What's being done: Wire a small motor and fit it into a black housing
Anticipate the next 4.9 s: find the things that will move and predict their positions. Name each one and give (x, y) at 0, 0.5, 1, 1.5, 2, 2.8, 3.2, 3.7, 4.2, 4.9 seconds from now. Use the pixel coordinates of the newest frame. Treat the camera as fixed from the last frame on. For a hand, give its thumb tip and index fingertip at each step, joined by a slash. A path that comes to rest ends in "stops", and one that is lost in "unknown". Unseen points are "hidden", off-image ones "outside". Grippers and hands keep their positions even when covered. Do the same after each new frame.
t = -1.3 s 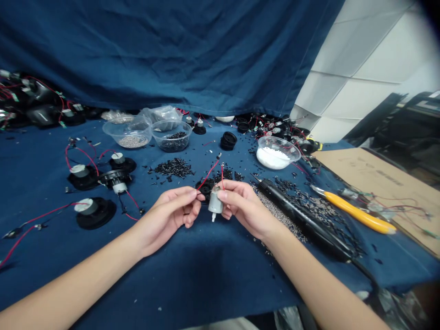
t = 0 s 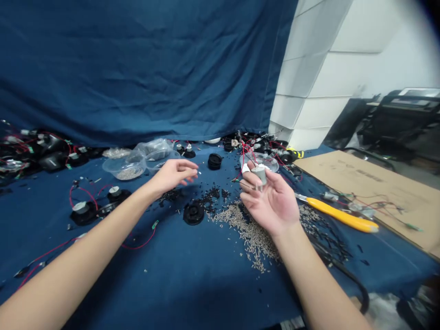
small silver motor with red and black wires: (258, 175) (263, 174) (260, 177) (242, 195) (196, 220) (190, 229) (190, 231) (196, 234) (189, 238) (188, 229)
round black slotted housing: (194, 214) (194, 214) (194, 214) (187, 220) (182, 227) (184, 235) (184, 235) (187, 241) (185, 242) (182, 234)
shallow black plastic cap: (215, 159) (212, 158) (193, 168) stops
left hand: (198, 173)/(198, 170) (216, 152)/(210, 150) (200, 178)/(199, 176) (194, 227)/(192, 213) (173, 205)/(191, 220) (198, 245)/(197, 221) (196, 246)/(194, 230) (199, 252)/(191, 241) (200, 252)/(189, 242) (192, 242)/(191, 227)
right hand: (263, 169)/(253, 170) (271, 165)/(247, 166) (271, 169)/(248, 169) (244, 200)/(236, 186) (192, 228)/(194, 214) (188, 234)/(189, 223) (188, 238)/(186, 229) (189, 241)/(188, 239) (187, 243)/(177, 238) (189, 236)/(184, 227)

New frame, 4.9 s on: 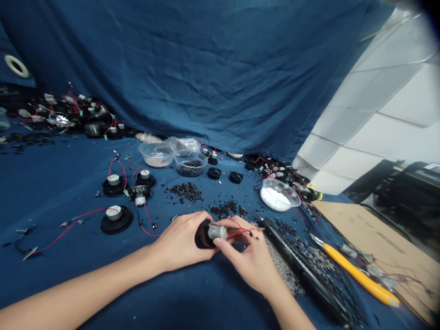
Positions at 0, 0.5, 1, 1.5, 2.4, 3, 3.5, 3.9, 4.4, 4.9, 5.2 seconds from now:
small silver motor with red and black wires: (218, 233) (216, 235) (218, 238) (219, 241) (215, 236) (216, 237) (216, 233) (216, 233) (218, 244) (226, 230) (215, 209)
round black slotted housing: (204, 235) (204, 237) (207, 241) (208, 244) (206, 240) (205, 241) (206, 239) (205, 239) (206, 250) (211, 239) (201, 209)
left hand: (215, 246)/(214, 231) (214, 248)/(213, 231) (213, 251)/(211, 236) (214, 255)/(212, 240) (216, 257)/(211, 238) (216, 256)/(208, 242) (217, 252)/(207, 239) (218, 252)/(211, 241) (223, 274)/(211, 259) (224, 263)/(216, 239) (213, 223)/(208, 202)
right hand: (217, 240)/(215, 229) (217, 241)/(213, 231) (215, 241)/(212, 235) (215, 246)/(210, 233) (217, 240)/(216, 232) (213, 246)/(212, 231) (213, 232)/(218, 221) (212, 238)/(216, 225) (213, 252)/(218, 242) (221, 234)/(225, 222) (245, 210)/(239, 209)

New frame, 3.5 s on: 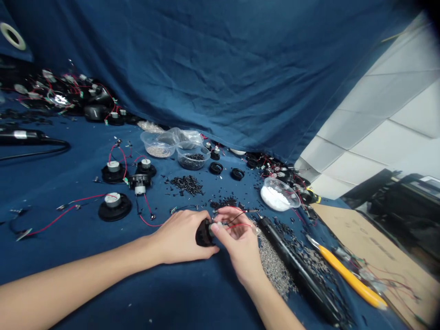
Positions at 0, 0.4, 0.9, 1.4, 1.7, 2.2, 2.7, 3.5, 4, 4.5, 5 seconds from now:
small silver motor with red and black wires: (217, 227) (216, 228) (219, 239) (227, 225) (216, 204) hidden hidden hidden hidden hidden hidden
round black slotted housing: (204, 233) (204, 232) (205, 244) (211, 233) (203, 202) (209, 245) (213, 270) (208, 249) (207, 248) (208, 247) (216, 254)
left hand: (215, 246)/(206, 233) (216, 247)/(210, 235) (222, 269)/(210, 253) (223, 258)/(215, 234) (214, 218)/(210, 196) (226, 280)/(222, 229) (231, 308)/(234, 245) (220, 294)/(219, 233) (231, 285)/(225, 235) (225, 275)/(228, 230) (235, 274)/(231, 234)
right hand: (213, 227)/(219, 215) (213, 232)/(216, 219) (213, 246)/(218, 237) (222, 229)/(226, 218) (247, 207)/(241, 205) (227, 230)/(217, 218) (222, 237)/(221, 249) (217, 231)/(216, 243) (207, 261)/(207, 264) (207, 255)/(197, 250) (221, 252)/(210, 246)

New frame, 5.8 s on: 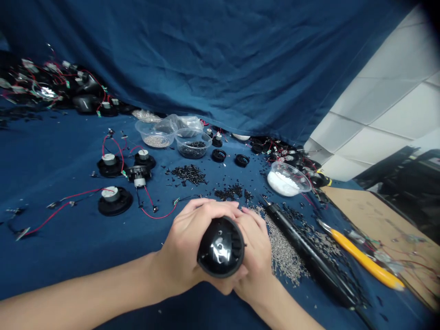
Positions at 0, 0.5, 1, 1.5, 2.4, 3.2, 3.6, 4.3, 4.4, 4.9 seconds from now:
left hand: (248, 273)/(235, 223) (240, 270)/(238, 224) (249, 278)/(236, 223) (239, 256)/(236, 219) (237, 264)/(239, 222) (238, 292)/(241, 233) (239, 280)/(240, 231) (234, 268)/(232, 225) (235, 267)/(231, 224) (237, 270)/(231, 223)
right hand: (229, 241)/(215, 228) (219, 245)/(205, 225) (221, 244)/(209, 229) (219, 241)/(212, 228) (224, 246)/(221, 251) (222, 250)/(222, 260) unknown

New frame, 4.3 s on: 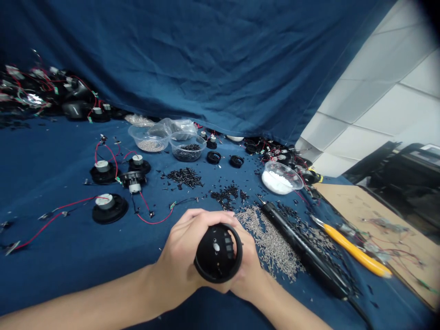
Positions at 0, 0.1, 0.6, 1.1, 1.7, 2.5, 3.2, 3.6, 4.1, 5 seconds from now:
round black slotted housing: (219, 253) (218, 252) (218, 251) (219, 251) (218, 249) (216, 246) (214, 243) (218, 248) stops
left hand: (232, 269)/(227, 226) (232, 267)/(227, 226) (234, 271)/(226, 224) (235, 264)/(227, 226) (235, 265)/(227, 224) (227, 261)/(230, 230) (224, 250)/(229, 225) (228, 258)/(233, 231) (229, 264)/(235, 236) (228, 262)/(234, 233)
right hand: (217, 248)/(212, 252) (217, 248)/(212, 253) (215, 247)/(211, 251) (213, 250)/(209, 246) (212, 246)/(204, 241) (238, 193)/(235, 195) (239, 195)/(235, 196) (241, 192)/(236, 192) (252, 181)/(248, 182) (251, 180)/(252, 192)

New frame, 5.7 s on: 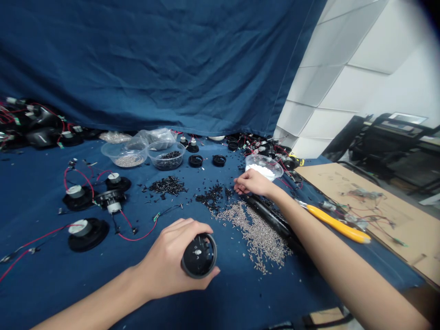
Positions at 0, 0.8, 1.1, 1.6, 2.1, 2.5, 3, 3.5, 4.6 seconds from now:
right hand: (234, 181)/(236, 191) (234, 183)/(238, 192) (236, 182)/(239, 191) (233, 180)/(239, 189) (234, 182)/(238, 190) (239, 182)/(239, 187) (242, 186)/(239, 184) (243, 186)/(237, 182) (237, 186)/(233, 178)

